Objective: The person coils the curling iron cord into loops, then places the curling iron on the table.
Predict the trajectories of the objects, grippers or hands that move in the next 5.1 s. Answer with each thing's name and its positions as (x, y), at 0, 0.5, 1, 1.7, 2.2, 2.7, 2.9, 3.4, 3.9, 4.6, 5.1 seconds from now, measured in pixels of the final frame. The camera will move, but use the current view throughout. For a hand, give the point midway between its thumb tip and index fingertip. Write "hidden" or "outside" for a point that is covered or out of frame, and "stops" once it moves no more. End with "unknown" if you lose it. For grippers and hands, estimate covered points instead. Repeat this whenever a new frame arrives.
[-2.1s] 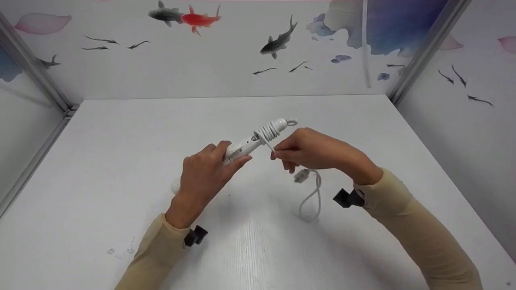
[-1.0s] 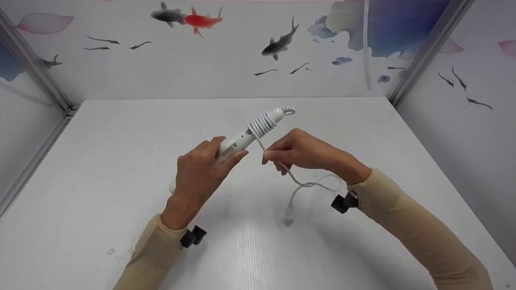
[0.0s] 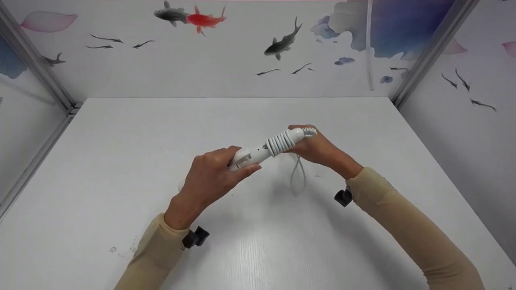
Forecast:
white curling iron with cord: (246, 160) (255, 181) (254, 182) (246, 171) (246, 169) (244, 166) (244, 167) (243, 168) (245, 166) (244, 162) (248, 166)
left hand: (255, 166) (262, 190) (260, 190) (251, 179) (251, 176) (248, 174) (248, 174) (250, 173) (251, 172) (252, 167) (256, 172)
right hand: (282, 150) (287, 166) (283, 163) (285, 168) (284, 172) (283, 170) (284, 169) (287, 177) (276, 188) (276, 181) (284, 188)

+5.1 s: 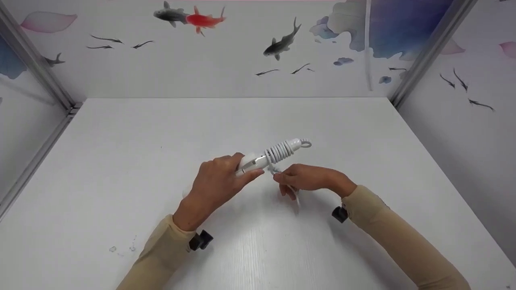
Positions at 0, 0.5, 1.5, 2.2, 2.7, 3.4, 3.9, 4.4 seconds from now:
white curling iron with cord: (248, 165) (256, 179) (255, 190) (247, 175) (239, 167) (240, 165) (245, 167) (252, 176)
left hand: (256, 172) (266, 186) (261, 199) (252, 182) (247, 170) (249, 171) (254, 174) (259, 186)
right hand: (283, 187) (289, 179) (286, 175) (278, 187) (267, 181) (275, 184) (276, 177) (282, 173)

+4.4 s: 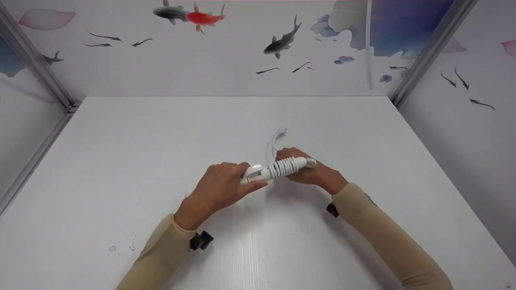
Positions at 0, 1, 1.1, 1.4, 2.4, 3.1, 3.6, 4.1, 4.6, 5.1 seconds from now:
white curling iron with cord: (252, 175) (260, 211) (262, 212) (263, 214) (245, 182) (236, 164) (239, 163) (245, 168) (254, 187) (255, 193)
left hand: (259, 185) (266, 218) (266, 219) (269, 222) (254, 188) (244, 171) (247, 169) (254, 177) (262, 195) (263, 202)
right hand: (283, 172) (290, 166) (292, 173) (290, 177) (284, 167) (280, 197) (280, 197) (277, 195) (282, 183) (278, 179)

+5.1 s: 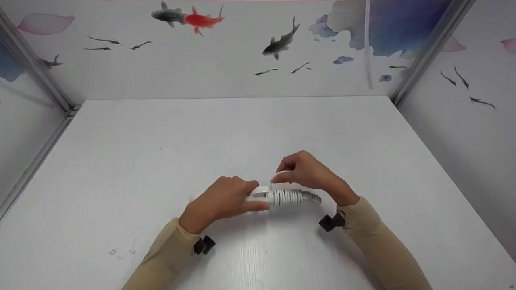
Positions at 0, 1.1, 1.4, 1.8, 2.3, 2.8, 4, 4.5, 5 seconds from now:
white curling iron with cord: (255, 195) (240, 168) (244, 173) (253, 187) (259, 206) (259, 201) (252, 191) (250, 191) (250, 187)
left hand: (263, 204) (250, 176) (254, 181) (262, 197) (271, 211) (265, 208) (256, 197) (255, 195) (253, 191)
right hand: (278, 181) (265, 190) (264, 188) (272, 197) (276, 200) (277, 187) (270, 177) (271, 170) (269, 171)

